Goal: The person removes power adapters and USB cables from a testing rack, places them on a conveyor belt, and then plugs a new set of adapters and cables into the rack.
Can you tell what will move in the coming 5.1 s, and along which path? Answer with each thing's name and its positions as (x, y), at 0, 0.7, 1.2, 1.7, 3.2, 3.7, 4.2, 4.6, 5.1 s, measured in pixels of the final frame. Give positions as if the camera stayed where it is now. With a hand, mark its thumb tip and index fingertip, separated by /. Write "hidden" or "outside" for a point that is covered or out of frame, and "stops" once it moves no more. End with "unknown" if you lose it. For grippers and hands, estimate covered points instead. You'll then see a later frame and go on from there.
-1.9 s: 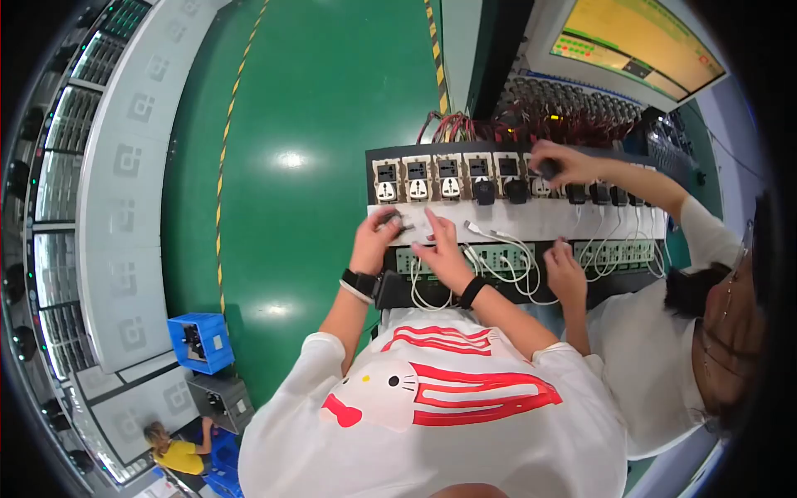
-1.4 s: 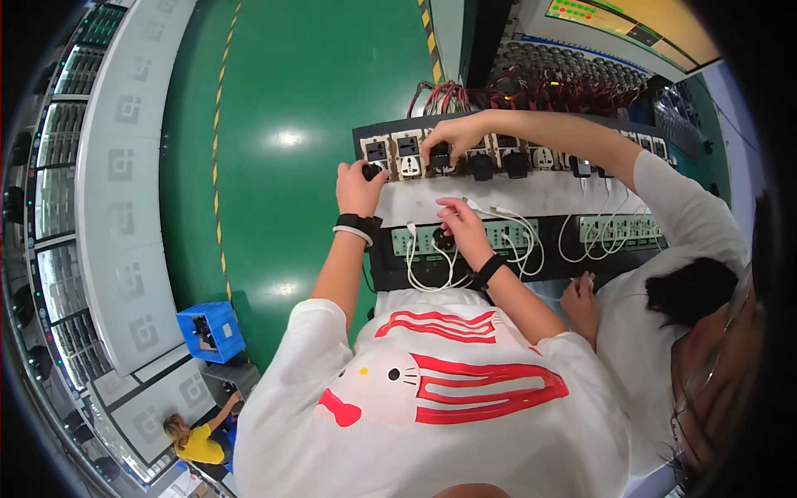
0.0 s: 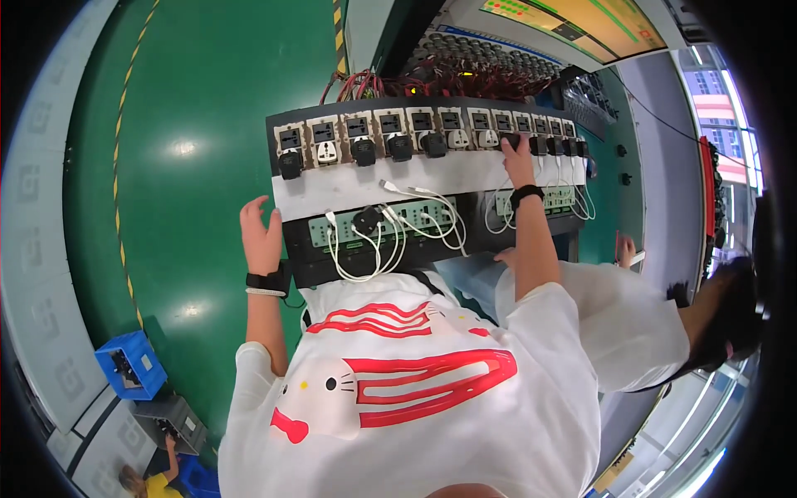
black power adapter: (366, 220) (366, 220) (366, 220) (366, 220) (366, 220) (366, 220) (366, 220) (366, 220) (352, 250)
white USB cable: (342, 271) (342, 271) (331, 279) (354, 278) (322, 294) (292, 273) (306, 252) (300, 252) (280, 251)
left hand: (274, 214)/(265, 199) (311, 225)/(308, 241) (318, 247)/(322, 255) (329, 198)/(327, 193) (311, 295)/(314, 290) (291, 170)/(298, 158) (300, 168)/(308, 156) (297, 168)/(306, 155) (295, 163)/(305, 149)
right hand: (504, 139)/(514, 133) (450, 175)/(457, 160) (330, 233)/(334, 235) (410, 205)/(394, 214) (384, 282)/(366, 277) (316, 240)/(305, 240) (305, 196)/(297, 202) (300, 193)/(293, 198) (362, 219)/(378, 209)

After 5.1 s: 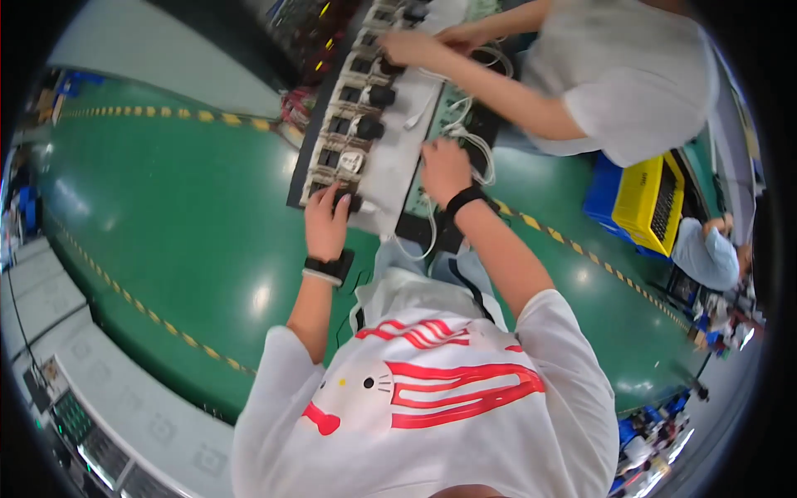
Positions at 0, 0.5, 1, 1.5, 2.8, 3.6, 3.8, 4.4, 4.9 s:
black power adapter: (452, 189) (468, 217) (611, 193) (558, 9) (631, 50) hidden hidden hidden hidden
black power adapter: hidden (607, 23) (607, 23) (607, 23) (612, 20) (597, 187) (586, 211) (529, 254) (444, 180)
left hand: (345, 200)/(336, 186) (472, 211)/(468, 202) (621, 183)/(619, 191) outside/(568, 5) (623, 24)/(617, 14) (612, 183)/(601, 183) (601, 229)/(595, 212) (548, 254)/(527, 260) (454, 217)/(415, 213)
right hand: (428, 168)/(426, 149) (477, 229)/(477, 198) (629, 205)/(623, 192) (646, 176)/(642, 174) (635, 52)/(634, 47) (635, 61)/(632, 55) (627, 175)/(617, 167) (550, 251)/(530, 250) (452, 176)/(433, 164)

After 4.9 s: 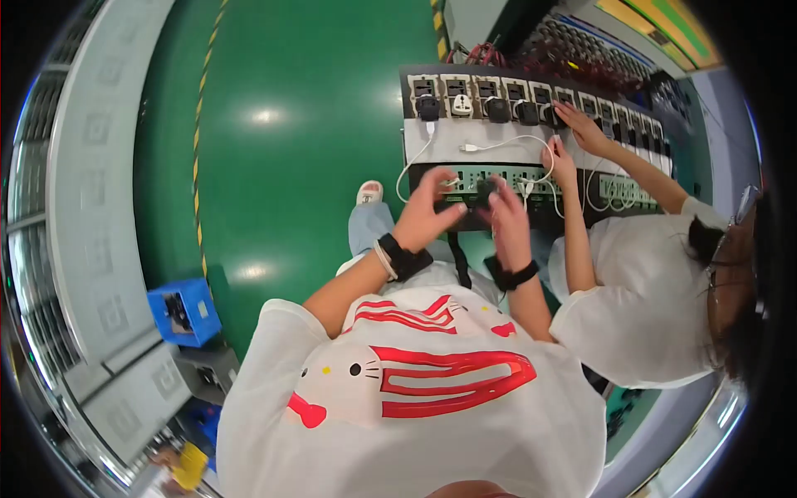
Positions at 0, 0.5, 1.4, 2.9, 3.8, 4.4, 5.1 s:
black power adapter: (486, 193) (468, 114) (469, 114) (465, 114) (467, 114) hidden hidden
white USB cable: (504, 144) (508, 175) (511, 242) (443, 170) (435, 189) stops
white USB cable: hidden hidden (510, 228) (510, 228) (474, 226) (470, 176) (459, 181)
left hand: (460, 210)/(449, 172) (286, 116)/(288, 113) (460, 114)/(461, 106) (461, 115)/(468, 105) (463, 114)/(470, 100) (500, 113)/(500, 106) (495, 114)/(495, 109)
right hand: (495, 195)/(495, 178) (464, 127)/(480, 107) (527, 269)/(527, 258) (462, 135)/(456, 143) (505, 201)/(514, 205) (500, 136)/(483, 149) (486, 142)/(488, 145)

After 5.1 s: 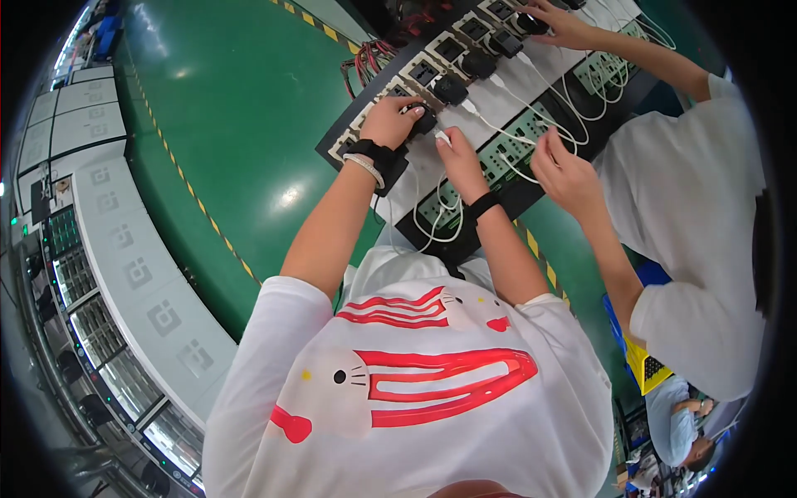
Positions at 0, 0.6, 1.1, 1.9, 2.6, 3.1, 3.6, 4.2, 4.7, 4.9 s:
white USB cable: (443, 199) (438, 194) (444, 172) hidden hidden hidden hidden hidden hidden hidden
left hand: (420, 111)/(418, 102) (421, 114)/(420, 103) (363, 72)/outside unknown
right hand: (438, 141)/(442, 139) (430, 138)/(431, 140) (503, 178)/(504, 170) (517, 179)/(508, 171) (520, 177)/(514, 193) (517, 182)/(524, 189) (500, 321)/(504, 313) (506, 291)/(506, 287) (536, 365)/(535, 362) (517, 357)/(516, 354)

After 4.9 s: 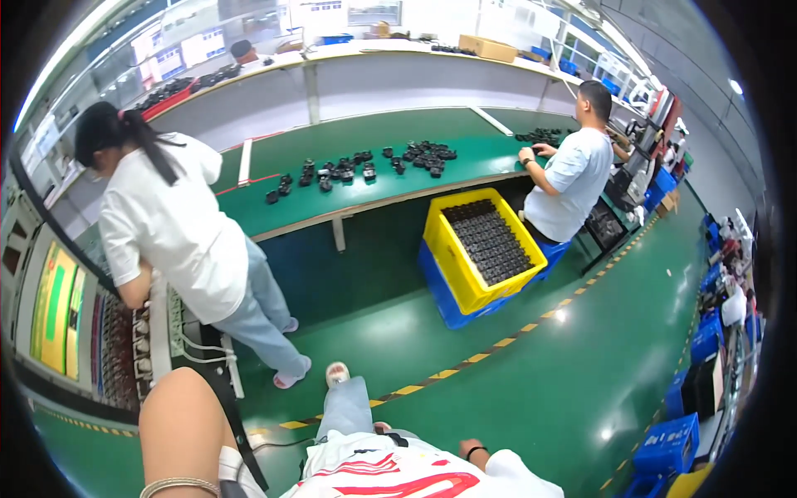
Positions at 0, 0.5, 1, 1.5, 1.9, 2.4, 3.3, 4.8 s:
bunch of black power adapters: (278, 193) (278, 193) (278, 193) (278, 193) (278, 193) (293, 204) (281, 251) (195, 408)
right hand: (461, 452)/(462, 451) (446, 386)/(450, 391) (318, 209)/(309, 201) (297, 185)/(290, 179) (314, 194)/(309, 179) (311, 204)/(296, 195) (303, 253)/(282, 251) (187, 352)/(188, 348)

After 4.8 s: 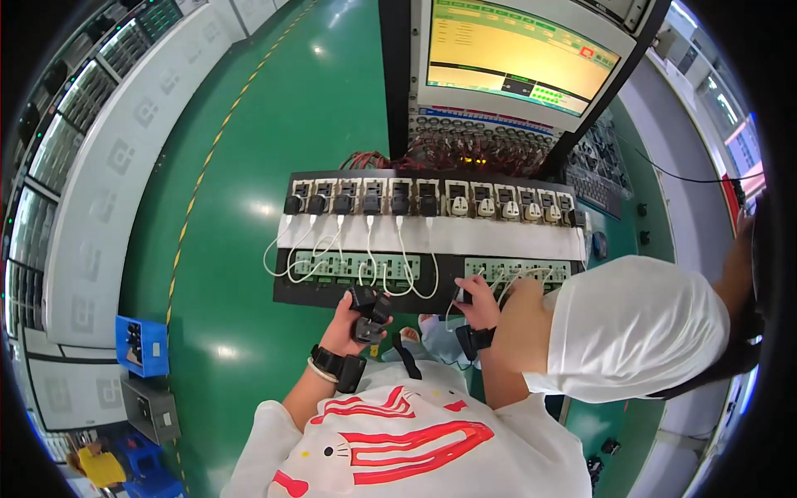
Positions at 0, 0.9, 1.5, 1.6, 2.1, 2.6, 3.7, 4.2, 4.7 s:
black power adapter: (463, 295) (464, 213) (462, 206) stops
bunch of black power adapters: (370, 312) (358, 239) (357, 221) (365, 224) (366, 199) (365, 199) (387, 223) (386, 238) (393, 236)
black power adapter: (366, 331) (356, 264) (361, 246) (371, 252) (379, 254) (455, 213) (490, 212) stops
left hand: (343, 291)/(375, 295) (341, 217)/(375, 230) (340, 209)/(371, 213) (350, 213)/(377, 214) (374, 209)/(372, 192) (367, 205)/(362, 196) (384, 234)/(395, 225) (393, 252)/(393, 232) (397, 252)/(395, 232)
right hand: (459, 280)/(466, 279) (463, 218)/(474, 203) (393, 234)/(395, 224) (392, 235)/(379, 232) (383, 252)/(381, 240) (443, 231)/(458, 212) (485, 219)/(503, 210) (508, 219)/(523, 204) (508, 220)/(522, 205)

